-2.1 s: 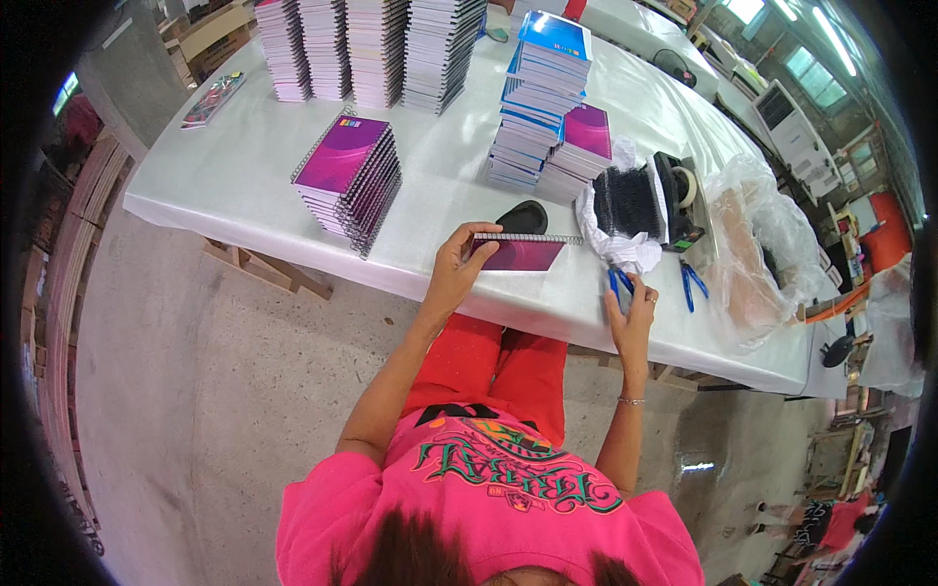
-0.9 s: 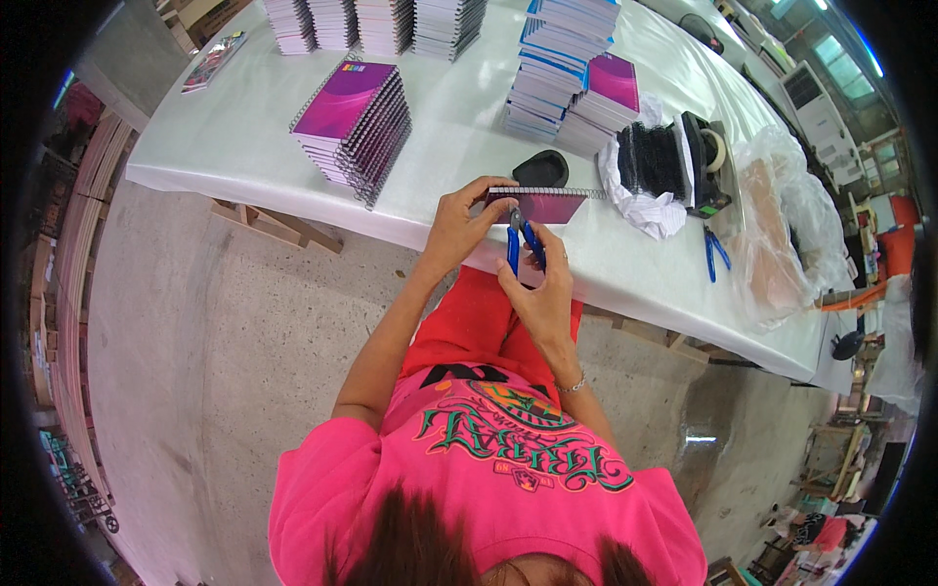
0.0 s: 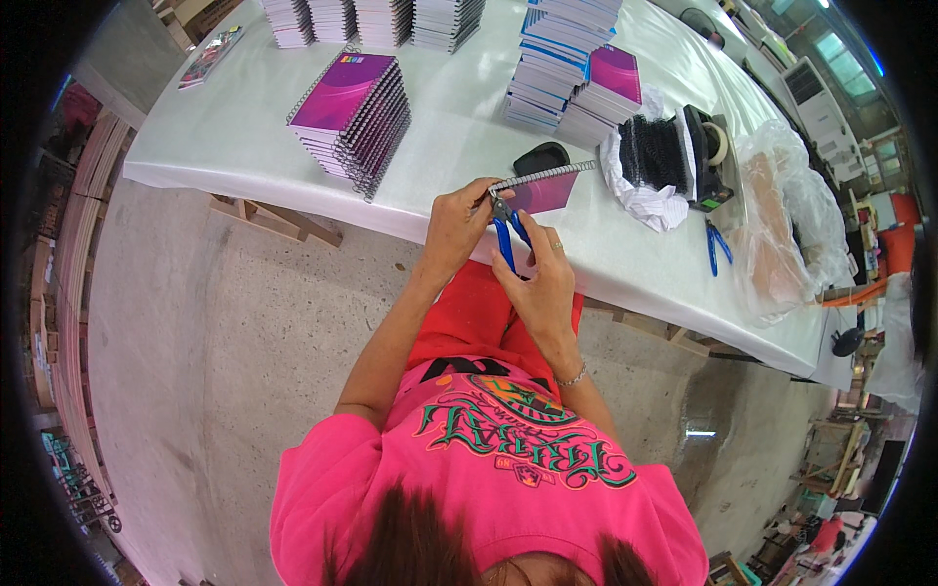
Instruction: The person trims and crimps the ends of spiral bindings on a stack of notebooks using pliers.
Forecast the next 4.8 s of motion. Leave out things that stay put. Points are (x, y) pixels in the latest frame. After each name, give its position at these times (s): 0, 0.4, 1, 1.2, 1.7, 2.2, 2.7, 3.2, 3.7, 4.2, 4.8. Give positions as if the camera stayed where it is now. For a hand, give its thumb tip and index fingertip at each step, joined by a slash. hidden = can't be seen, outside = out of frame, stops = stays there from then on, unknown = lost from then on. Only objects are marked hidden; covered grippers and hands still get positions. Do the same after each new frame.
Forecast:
purple spiral notebook: (539, 192) (543, 193) (337, 67) (338, 80) stops
purple spiral notebook: (616, 73) (616, 73) (616, 73) (616, 73) (616, 73) (616, 73) (612, 71) (632, 114) (552, 214) (523, 213) (533, 208)
blue-handled pliers: (507, 230) (525, 247) (641, 236) (639, 233) (644, 234) (654, 242) stops
left hand: (493, 195)/(502, 182) (496, 199)/(503, 184) (299, 76)/(292, 76) (297, 91)/(289, 94) (301, 94)/(293, 99) (383, 116)/(329, 47) (407, 104)/(357, 28) (559, 193)/(564, 118) (522, 212)/(552, 195) (523, 215)/(518, 189) (567, 218)/(530, 190)
right hand: (499, 254)/(524, 214) (545, 231)/(501, 240) (633, 243)/(647, 221) (633, 243)/(647, 221) (643, 243)/(657, 227) (675, 180)/(673, 174) (621, 80)/(631, 87) (639, 138)/(646, 126) (601, 190)/(600, 171) (655, 156)/(649, 139) (664, 153)/(659, 139)

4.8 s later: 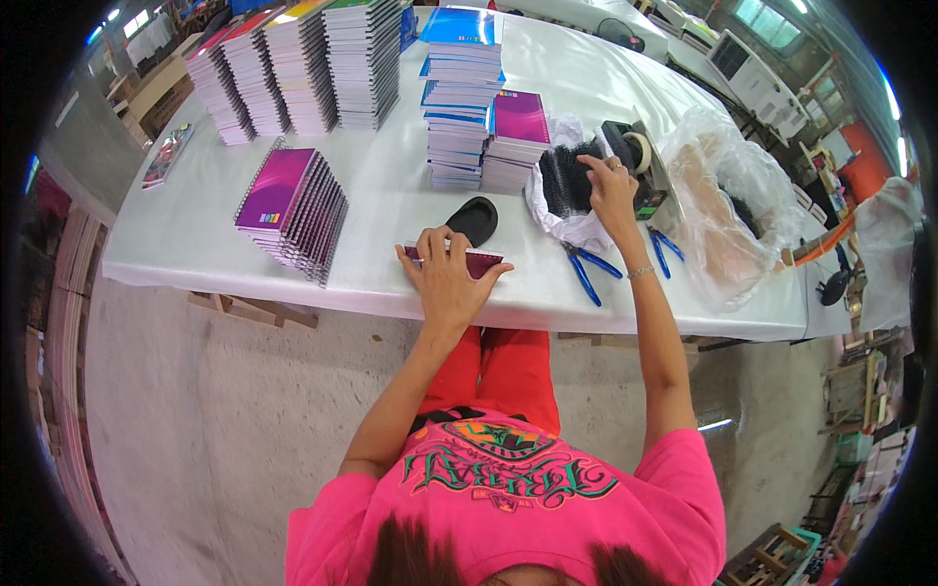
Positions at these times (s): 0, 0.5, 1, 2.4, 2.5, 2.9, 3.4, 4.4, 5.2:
purple spiral notebook: (469, 264) (471, 266) (470, 264) (448, 256) (436, 257) (435, 259) (439, 260) (449, 262) (447, 264)
black rounded pad tool: (473, 221) (473, 221) (473, 221) (473, 221) (473, 221) (491, 217) (486, 263) (484, 254) (461, 256)
black spiral coil: hidden (529, 254) (532, 266) (537, 250) (505, 255) (517, 294) (516, 292) (502, 282) (477, 273)
left hand: (506, 265)/(466, 248) (500, 268)/(468, 250) (501, 267)/(470, 252) (451, 259)/(425, 237) (438, 258)/(412, 235) (449, 267)/(409, 231) (459, 271)/(422, 229) (463, 274)/(419, 202) (460, 280)/(426, 208)
right hand: (590, 177)/(582, 165) (526, 260)/(521, 247) (522, 271)/(521, 254) (493, 248)/(490, 245) (491, 241)/(485, 229) (509, 231)/(495, 221) (519, 272)/(498, 259) (518, 255)/(497, 252) (493, 263)/(479, 254)

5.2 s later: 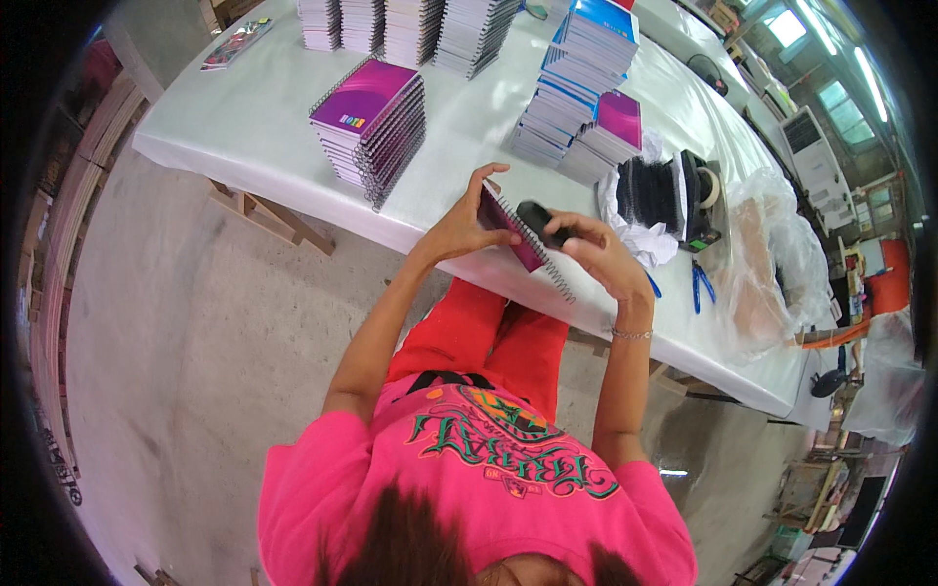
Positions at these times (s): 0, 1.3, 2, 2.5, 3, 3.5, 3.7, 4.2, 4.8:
purple spiral notebook: (509, 229) (537, 223) (540, 225) (540, 224) (504, 177) (356, 41) (337, 73) (368, 100) (371, 107)
blue-handled pliers: (651, 283) (635, 279) (509, 250) (516, 261) (607, 255) (629, 269) stops
black rounded pad tool: (541, 223) (561, 203) stops
black spiral coil: (535, 246) (548, 209) (544, 208) (541, 209) (501, 145) (374, 17) (367, 59) (392, 100) (391, 106)
left hand: (517, 248)/(505, 168) (515, 208)/(513, 198) (499, 220)/(505, 207) (499, 225)/(507, 208) (474, 171)/(468, 153) (332, 2)/outside (373, 18)/(398, 22) (417, 57)/(428, 76) (423, 69)/(433, 85)
right hand: (562, 242)/(547, 228) (611, 278)/(637, 268) (495, 264)/(518, 235) (506, 269)/(517, 248) (596, 265)/(603, 242) (624, 272)/(634, 254) (625, 271)/(634, 254) (625, 272)/(635, 256) (645, 263)/(652, 253)

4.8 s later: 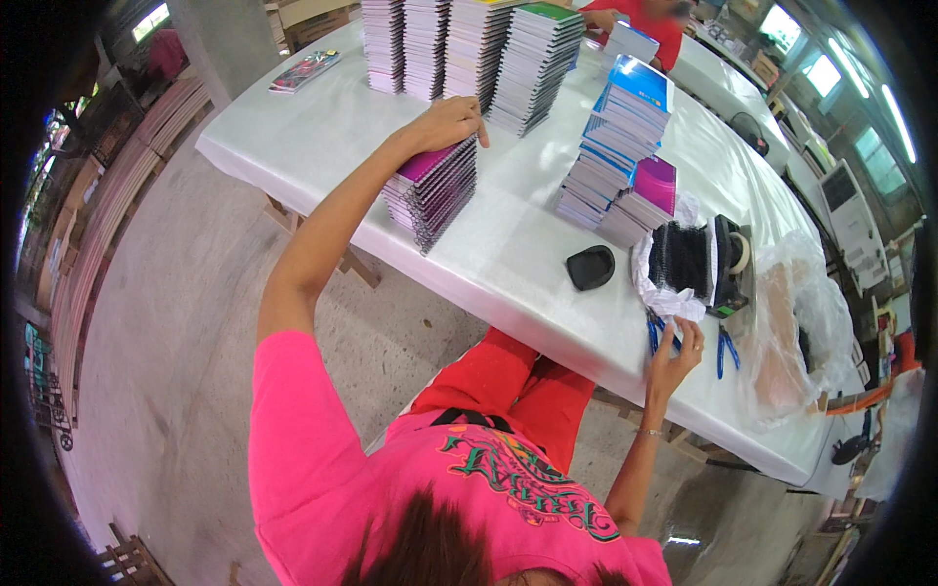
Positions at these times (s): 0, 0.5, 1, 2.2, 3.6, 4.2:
purple spiral notebook: (655, 185) (652, 181) (680, 192) (574, 294) (567, 292) (568, 290)
left hand: (474, 126)/(483, 141) (492, 129)/(509, 125) (596, 243)/(608, 240) (554, 277)/(567, 275) (585, 309)/(568, 282) (589, 308)/(570, 279)
right hand: (670, 325)/(677, 316) (665, 193)/(670, 196) (686, 210)/(689, 205) (685, 249)/(692, 244) (607, 312)/(604, 308) (608, 310)/(611, 296)

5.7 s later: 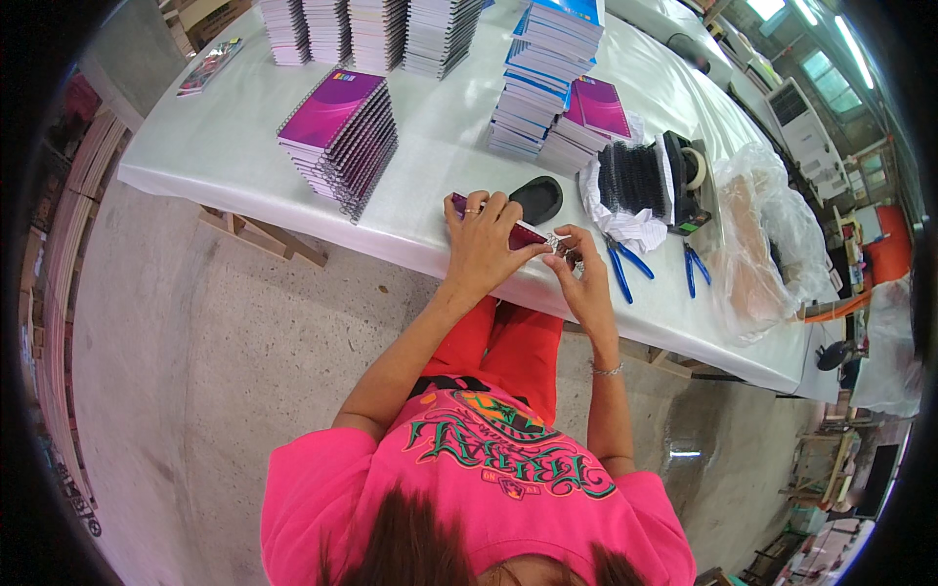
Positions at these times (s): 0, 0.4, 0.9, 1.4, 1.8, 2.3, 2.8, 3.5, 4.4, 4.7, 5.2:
purple spiral notebook: (516, 231) (514, 235) (498, 225) (484, 223) (488, 230) (500, 236) (518, 237) (521, 241) (527, 228) stops
blue-handled pliers: (621, 261) (621, 261) (621, 261) (621, 261) (621, 261) (621, 261) (621, 261) (621, 261) (645, 269) (626, 275) (546, 264)
black rounded pad tool: (536, 199) (536, 199) (536, 199) (544, 198) (536, 238) (539, 241) (565, 228) (548, 229) (567, 217) stops
black spiral coil: (563, 246) (562, 238) (566, 231) (550, 273) (538, 267) (527, 255) (556, 254) (532, 241) (531, 213) stops
left hand: (543, 249)/(515, 219) (535, 242)/(514, 216) (504, 225)/(479, 183) (491, 239)/(464, 189) (499, 247)/(478, 193) (512, 256)/(479, 165) (508, 234)/(501, 192) (507, 227)/(507, 208) (505, 210)/(506, 197) (507, 217)/(512, 200) (503, 220)/(507, 205)
right hand: (556, 250)/(554, 241) (549, 236)/(553, 231) (547, 232)/(548, 222) (551, 220)/(550, 207) (548, 256)/(547, 241) (556, 261)/(558, 253) (566, 250)/(569, 252) (553, 248)/(562, 241) (627, 273)/(654, 267) (626, 277)/(628, 271) (527, 278)/(550, 253)

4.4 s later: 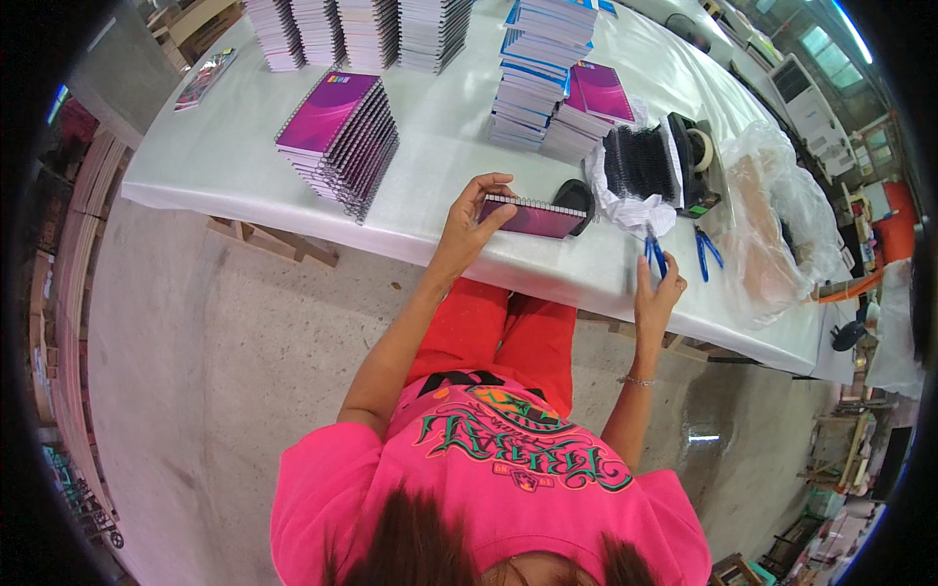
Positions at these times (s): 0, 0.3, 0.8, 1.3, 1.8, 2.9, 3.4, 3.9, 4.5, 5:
purple spiral notebook: (532, 218) (530, 219) (530, 218) (536, 220) (528, 215) (314, 84) (318, 108) (324, 109) stops
purple unbound notebook: (601, 89) (601, 89) (601, 89) (601, 89) (601, 89) (601, 89) (601, 89) (601, 89) (604, 93) (553, 229)
blue-handled pliers: (654, 253) (635, 261) (553, 255) (511, 244) (500, 251) (643, 254) stops
black spiral coil: (535, 204) (533, 205) (532, 203) (533, 205) (526, 201) (283, 64) (288, 97) (295, 101) (302, 94) (302, 94)
left hand: (508, 202)/(509, 189) (510, 209)/(515, 192) (507, 213)/(510, 197) (500, 211)/(506, 200) (486, 215)/(497, 200) (276, 87)/(273, 85) (279, 115)/(277, 121) (287, 118)/(288, 125) (278, 113)/(265, 110) (540, 237)/(563, 201)
right hand: (636, 259)/(664, 251) (635, 263)/(637, 257) (534, 269)/(557, 243) (499, 266)/(529, 234) (489, 273)/(518, 237) (641, 266)/(656, 245) (641, 263)/(657, 242) (657, 222)/(663, 209) (629, 111)/(626, 111) (581, 222)/(577, 208)

